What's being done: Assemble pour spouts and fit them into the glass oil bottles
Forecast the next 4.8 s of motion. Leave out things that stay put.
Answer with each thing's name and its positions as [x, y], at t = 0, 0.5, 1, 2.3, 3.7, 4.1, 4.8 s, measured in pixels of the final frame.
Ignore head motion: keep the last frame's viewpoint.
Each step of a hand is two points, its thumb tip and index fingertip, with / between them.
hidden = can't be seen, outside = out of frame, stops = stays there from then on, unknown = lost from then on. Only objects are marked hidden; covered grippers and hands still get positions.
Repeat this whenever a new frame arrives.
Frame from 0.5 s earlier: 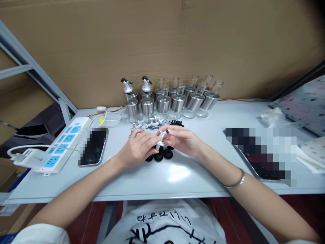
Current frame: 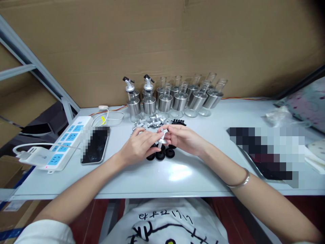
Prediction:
silver pour spout body: [162, 138] [177, 120] [177, 120] [172, 133] [172, 121] [162, 128] [169, 118]
black ribbed rubber stopper: hidden [160, 147] [160, 147] [158, 138] [158, 137] [156, 134] [161, 121]
left hand: [159, 148]/[165, 133] [155, 148]/[159, 142] [157, 146]/[163, 145] [155, 139]/[155, 139] [154, 138]/[154, 138] [153, 137]/[153, 136] [158, 124]/[159, 122]
right hand: [167, 128]/[159, 131] [181, 105]/[176, 116] [181, 106]/[176, 116] [177, 120]/[170, 125] [176, 111]/[174, 119] [168, 121]/[166, 123] [175, 113]/[174, 115]

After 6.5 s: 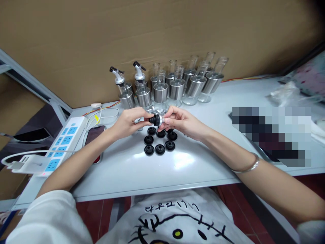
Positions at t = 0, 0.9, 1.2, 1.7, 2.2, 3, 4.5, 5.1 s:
silver pour spout body: [161, 120] [162, 122] [160, 122] [161, 120] [161, 120] [161, 121] [157, 121] [157, 125]
black ribbed rubber stopper: [155, 120] [156, 122] [154, 122] [153, 119] [153, 119] [153, 120] [155, 127] [157, 130]
left hand: [153, 124]/[153, 119] [154, 126]/[153, 123] [154, 126]/[152, 122] [150, 123]/[150, 118] [150, 122]/[150, 118] [151, 124]/[150, 119] [157, 133]/[153, 126] [156, 133]/[151, 135]
right hand: [163, 120]/[168, 119] [162, 122]/[168, 120] [162, 122]/[167, 121] [164, 136]/[156, 114] [165, 137]/[156, 114] [165, 136]/[156, 115] [158, 131]/[156, 123] [161, 134]/[158, 127]

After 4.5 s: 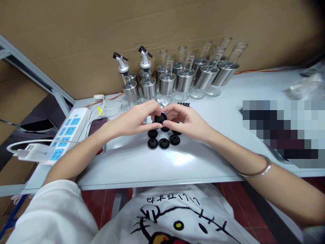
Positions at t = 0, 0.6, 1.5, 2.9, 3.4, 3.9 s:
silver pour spout body: [163, 114] [162, 118] [161, 123] [163, 118] [163, 118] [160, 124]
black ribbed rubber stopper: [160, 119] [162, 124] [161, 128] [163, 124] [162, 124] [156, 127]
left hand: [162, 126]/[158, 119] [161, 126]/[155, 128] [160, 135]/[149, 135] [158, 127]/[154, 126] [163, 125]/[164, 120] [154, 131]/[160, 129]
right hand: [163, 125]/[161, 116] [166, 127]/[163, 120] [165, 135]/[164, 127] [166, 127]/[168, 120] [170, 116]/[170, 113] [184, 110]/[184, 111]

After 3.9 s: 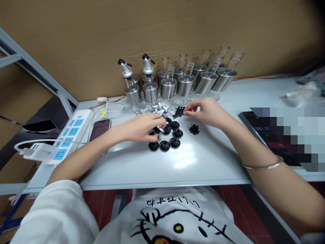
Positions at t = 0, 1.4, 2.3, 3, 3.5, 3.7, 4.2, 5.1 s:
silver pour spout body: [161, 127] [161, 123] [161, 120] [162, 122] [162, 121] [161, 121] [163, 123] [164, 124]
black spout lever cap: hidden [190, 111] [169, 113] [168, 116] [168, 115] [169, 114] [170, 117] [171, 117]
left hand: [156, 134]/[161, 132] [154, 130]/[168, 117] [153, 129]/[168, 106] [154, 129]/[171, 115] [154, 129]/[171, 106] [155, 129]/[171, 106] [156, 131]/[175, 115] [159, 128]/[173, 115]
right hand: [184, 114]/[185, 115] [193, 111]/[192, 113] [171, 118]/[177, 118] [166, 123]/[169, 120] [168, 120]/[172, 120] [168, 118]/[174, 118] [166, 125]/[175, 121] [169, 126]/[174, 122]

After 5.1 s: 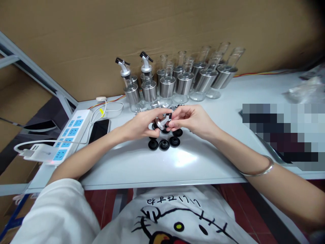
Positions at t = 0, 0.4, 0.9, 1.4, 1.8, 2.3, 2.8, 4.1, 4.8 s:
silver pour spout body: [162, 123] [164, 126] [165, 129] [163, 130] [162, 129] [188, 80] [173, 44] [168, 58] [168, 60]
black ribbed rubber stopper: [155, 125] [157, 129] [159, 132] [159, 135] [159, 133] [184, 85] [171, 55] hidden hidden
black spout lever cap: [169, 116] [170, 118] [169, 119] [169, 122] [167, 120] [172, 79] [177, 29] [169, 50] [168, 51]
left hand: [158, 128]/[171, 114] [161, 134]/[175, 112] [161, 138]/[175, 118] [160, 137]/[165, 125] [162, 135]/[166, 123] [163, 124]/[168, 117] [164, 94]/[160, 66] [154, 95]/[158, 92] [104, 96]/[102, 95]
right hand: [167, 125]/[172, 121] [170, 129]/[168, 122] [168, 132]/[169, 123] [166, 133]/[165, 127] [164, 125]/[166, 123] [193, 65]/[196, 71] [172, 35]/[175, 38] [168, 56]/[168, 49] unknown

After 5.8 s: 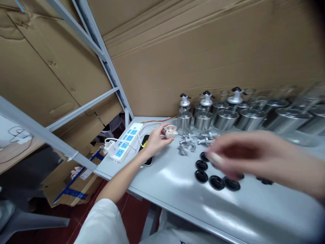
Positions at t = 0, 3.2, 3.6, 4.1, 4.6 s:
small white wired switch: [171, 131] [163, 116] stops
silver pour spout body: [229, 143] [229, 143] [229, 143] [237, 142] [217, 159]
left hand: [172, 139]/[172, 124] [221, 194]/[219, 192] [235, 212]/[233, 211] [224, 194]/[235, 195] [212, 161]/[220, 155]
right hand: [199, 142]/[202, 140] outside/[264, 239] [229, 145]/[224, 138] [236, 147]/[235, 140] [217, 164]/[223, 161]

